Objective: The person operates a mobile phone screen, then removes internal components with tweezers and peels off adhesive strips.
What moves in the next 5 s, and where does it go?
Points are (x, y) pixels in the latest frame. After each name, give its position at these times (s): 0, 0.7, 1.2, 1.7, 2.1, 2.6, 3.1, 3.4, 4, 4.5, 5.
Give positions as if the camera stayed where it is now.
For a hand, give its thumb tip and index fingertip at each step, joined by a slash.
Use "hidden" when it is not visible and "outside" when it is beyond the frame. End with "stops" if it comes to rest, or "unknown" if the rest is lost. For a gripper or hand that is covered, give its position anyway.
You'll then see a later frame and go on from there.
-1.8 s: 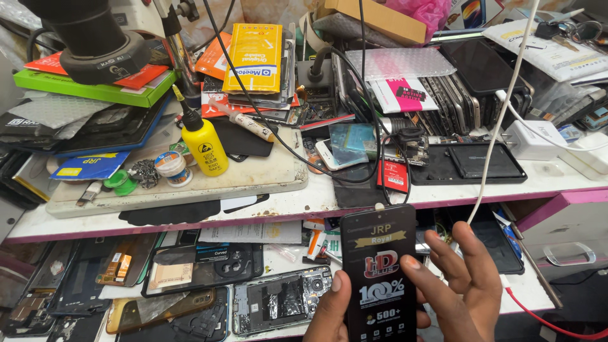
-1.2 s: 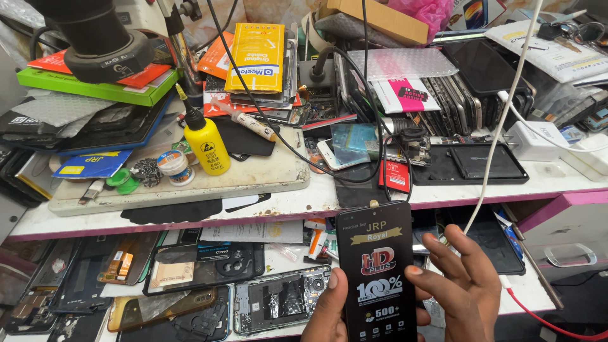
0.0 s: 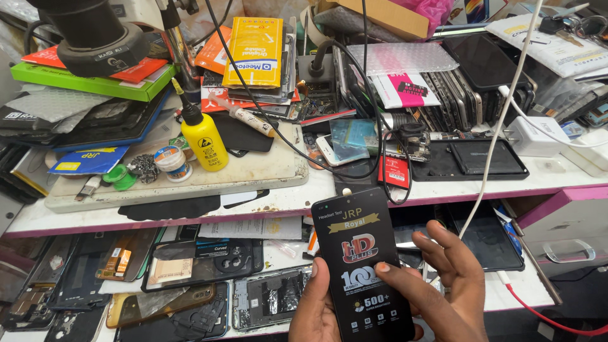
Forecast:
black smartphone with JRP Royal printed screen film: (362, 270) (359, 266) (383, 280) (392, 287) (389, 285) (386, 281) (384, 278) (378, 275) (381, 276) (380, 276) (362, 267)
left hand: (309, 256)/(353, 251) (306, 261)/(370, 244) (332, 267)/(386, 259) (343, 269)/(403, 260) (341, 266)/(403, 260) (339, 265)/(399, 257) (332, 264)/(397, 257) (326, 264)/(385, 253) (330, 264)/(394, 255) (331, 262)/(399, 253) (313, 260)/(369, 241)
right hand: (380, 300)/(381, 275) (395, 299)/(393, 269) (411, 298)/(413, 258) (397, 310)/(425, 244) (448, 253)/(454, 227) (442, 265)/(448, 237) (423, 281)/(429, 261) (399, 305)/(409, 295) (414, 318)/(408, 263) (432, 309)/(432, 239) (438, 333)/(397, 286)

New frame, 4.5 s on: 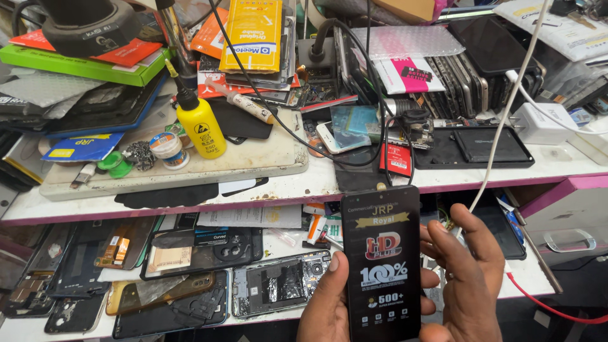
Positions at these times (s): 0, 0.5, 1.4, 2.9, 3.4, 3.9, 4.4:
black smartphone with JRP Royal printed screen film: (383, 264) (364, 255) stops
left hand: (332, 251)/(402, 241) (313, 248)/(372, 229) (316, 247)/(375, 234) (315, 246)/(375, 235) (313, 245)/(377, 232) (313, 246)/(365, 231) (312, 244)/(378, 229)
right hand: (438, 298)/(437, 227) (444, 323)/(400, 275) (438, 319)/(396, 251) (442, 310)/(396, 248) (445, 310)/(392, 265) (445, 309)/(393, 279) (444, 311)/(391, 290)

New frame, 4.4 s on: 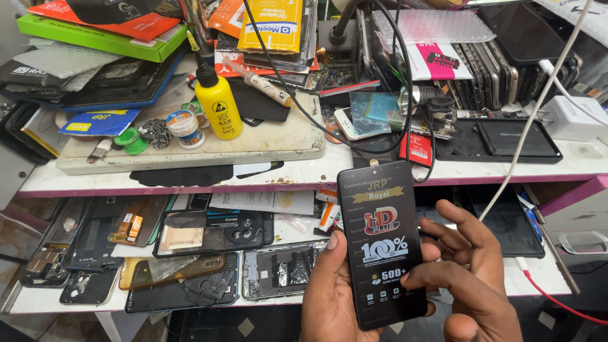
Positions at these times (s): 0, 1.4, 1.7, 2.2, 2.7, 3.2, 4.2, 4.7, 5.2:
right hand: (471, 307)/(408, 282) (469, 313)/(410, 248) (470, 311)/(408, 268) (469, 313)/(408, 293) (482, 307)/(419, 272) (393, 295)/(433, 216) (485, 282)/(492, 297) (441, 281)/(446, 274) (396, 278)/(429, 212)

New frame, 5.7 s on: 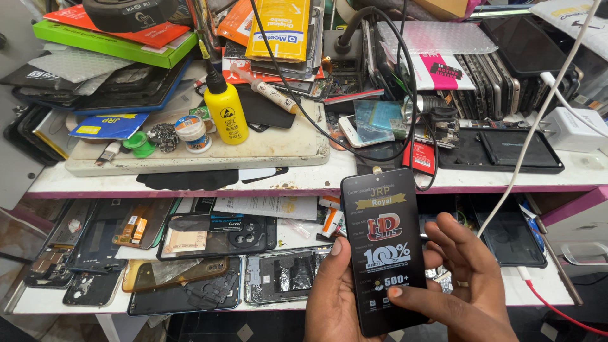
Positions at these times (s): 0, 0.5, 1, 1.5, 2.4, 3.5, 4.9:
right hand: (408, 300)/(443, 223) (436, 317)/(415, 293) (499, 312)/(432, 286) (486, 303)/(423, 275) (412, 296)/(443, 224) (443, 291)/(435, 257) (455, 313)/(421, 286)

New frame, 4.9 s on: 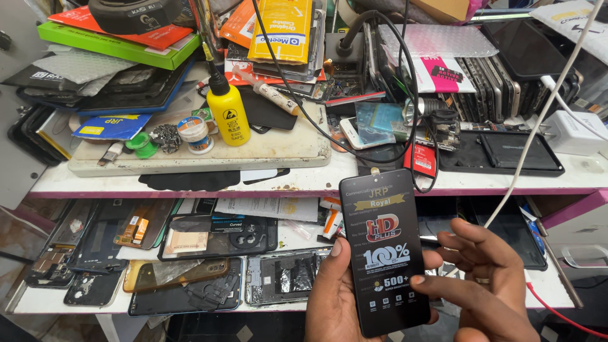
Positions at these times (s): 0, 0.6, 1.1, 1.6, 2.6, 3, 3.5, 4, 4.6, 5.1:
black smartphone with JRP Royal printed screen film: (385, 252) (385, 252) (386, 252) (386, 253) (386, 253) (385, 254) (379, 251) (378, 250) (375, 250) (370, 245)
left hand: (333, 239)/(394, 223) (333, 240)/(395, 226) (335, 239)/(398, 227) (335, 240)/(397, 226) (335, 241)/(403, 231) (333, 243)/(395, 229) (326, 241)/(387, 222) (322, 243)/(385, 222) (319, 241)/(382, 220) (313, 239)/(380, 218)
right hand: (455, 314)/(422, 287) (484, 312)/(430, 278) (484, 313)/(429, 280) (479, 308)/(425, 276) (477, 306)/(423, 273) (487, 312)/(430, 274) (484, 315)/(428, 278) (470, 319)/(421, 282) (492, 319)/(424, 282) (471, 305)/(429, 285)

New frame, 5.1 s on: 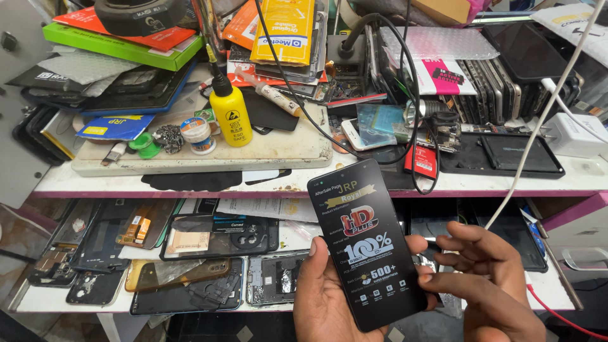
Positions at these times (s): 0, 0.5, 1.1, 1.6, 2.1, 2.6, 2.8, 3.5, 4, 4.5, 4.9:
black smartphone with JRP Royal printed screen film: (368, 245) (359, 244) (358, 244) (377, 248) (379, 251) (379, 251) (378, 250) (383, 243) (390, 243) (389, 246) (380, 246)
left hand: (311, 239)/(377, 218) (303, 239)/(371, 219) (304, 240)/(373, 221) (323, 244)/(386, 224) (327, 246)/(392, 228) (323, 247)/(390, 228) (323, 249)/(388, 233) (323, 243)/(388, 228) (334, 243)/(405, 227) (335, 246)/(408, 229) (325, 244)/(397, 226)
right hand: (467, 303)/(426, 284) (427, 296)/(417, 296) (411, 308)/(428, 270) (416, 281)/(428, 258) (420, 293)/(424, 282) (441, 270)/(449, 241) (428, 285)/(428, 268) (419, 292)/(434, 281) (446, 289)/(469, 251) (430, 285)/(436, 268) (455, 272)/(449, 261)

